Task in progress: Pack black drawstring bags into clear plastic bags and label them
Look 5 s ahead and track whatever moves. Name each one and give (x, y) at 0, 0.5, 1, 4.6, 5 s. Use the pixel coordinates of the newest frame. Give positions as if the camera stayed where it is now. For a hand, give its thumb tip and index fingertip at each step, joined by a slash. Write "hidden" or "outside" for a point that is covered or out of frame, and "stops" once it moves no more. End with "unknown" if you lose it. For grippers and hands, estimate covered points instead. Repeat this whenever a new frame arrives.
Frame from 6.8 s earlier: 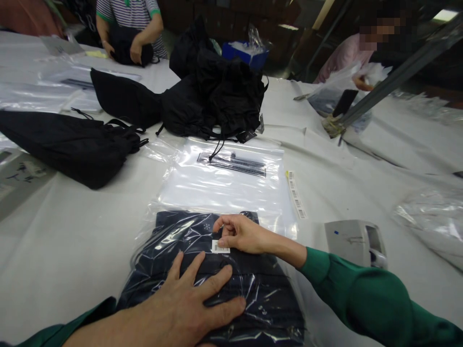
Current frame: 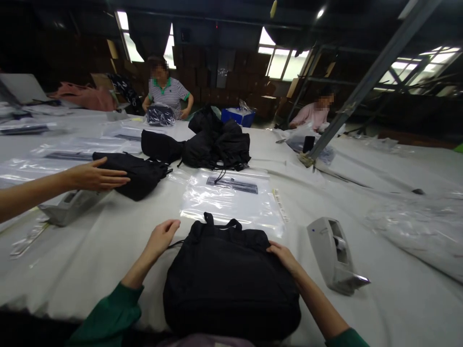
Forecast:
black drawstring bag: (230, 281) (230, 275) (230, 280) (239, 269) (234, 279)
left hand: (185, 221)/(182, 228) (226, 212)/(229, 207) (230, 240)/(227, 230) (228, 249)/(234, 249) (232, 247)/(230, 243)
right hand: (267, 246)/(262, 242) (239, 217)/(236, 216) (233, 244)/(233, 234) unknown

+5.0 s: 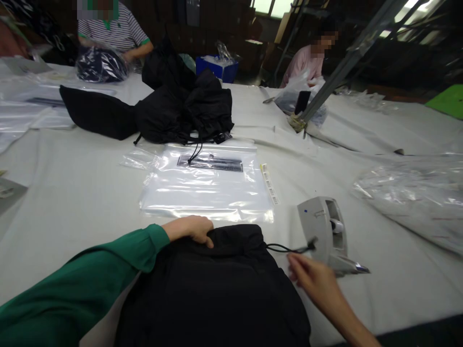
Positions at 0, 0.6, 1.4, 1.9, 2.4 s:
black drawstring bag: (215, 294) (212, 312) (212, 302) (219, 299) (223, 295)
left hand: (213, 249)/(210, 240) (209, 246)/(216, 232) (182, 202)/(182, 195) (261, 240)/(261, 231) (260, 247)/(258, 247)
right hand: (292, 248)/(285, 246) (227, 260)/(216, 248) (253, 203)/(249, 206) (266, 233)/(275, 243) (290, 219)/(290, 233)

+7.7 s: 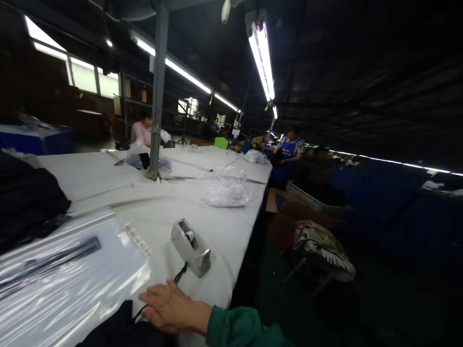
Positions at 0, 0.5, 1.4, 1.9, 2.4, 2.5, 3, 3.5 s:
black drawstring bag: (119, 331) outside outside stops
clear plastic bag: (61, 284) (61, 284) (61, 284) outside outside outside outside outside
right hand: (146, 309)/(145, 305) (159, 322)/(167, 316) (79, 290)/(85, 289) (54, 284)/(61, 269) (125, 249)/(126, 255) (130, 247)/(130, 252) (121, 250)/(128, 252) (122, 272)/(131, 268)

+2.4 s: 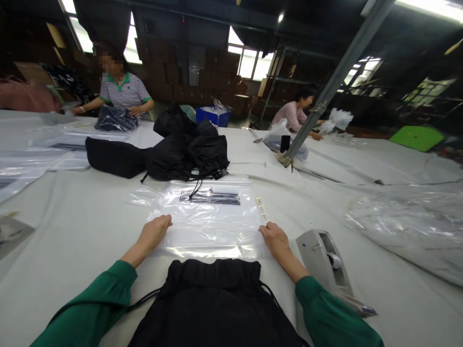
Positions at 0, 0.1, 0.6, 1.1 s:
left hand: (172, 223)/(170, 227) (166, 224)/(165, 228) (156, 214)/(152, 217) (170, 251)/(166, 254)
right hand: (260, 229)/(260, 235) (264, 230)/(263, 235) (260, 230)/(265, 235) (259, 251)/(266, 253)

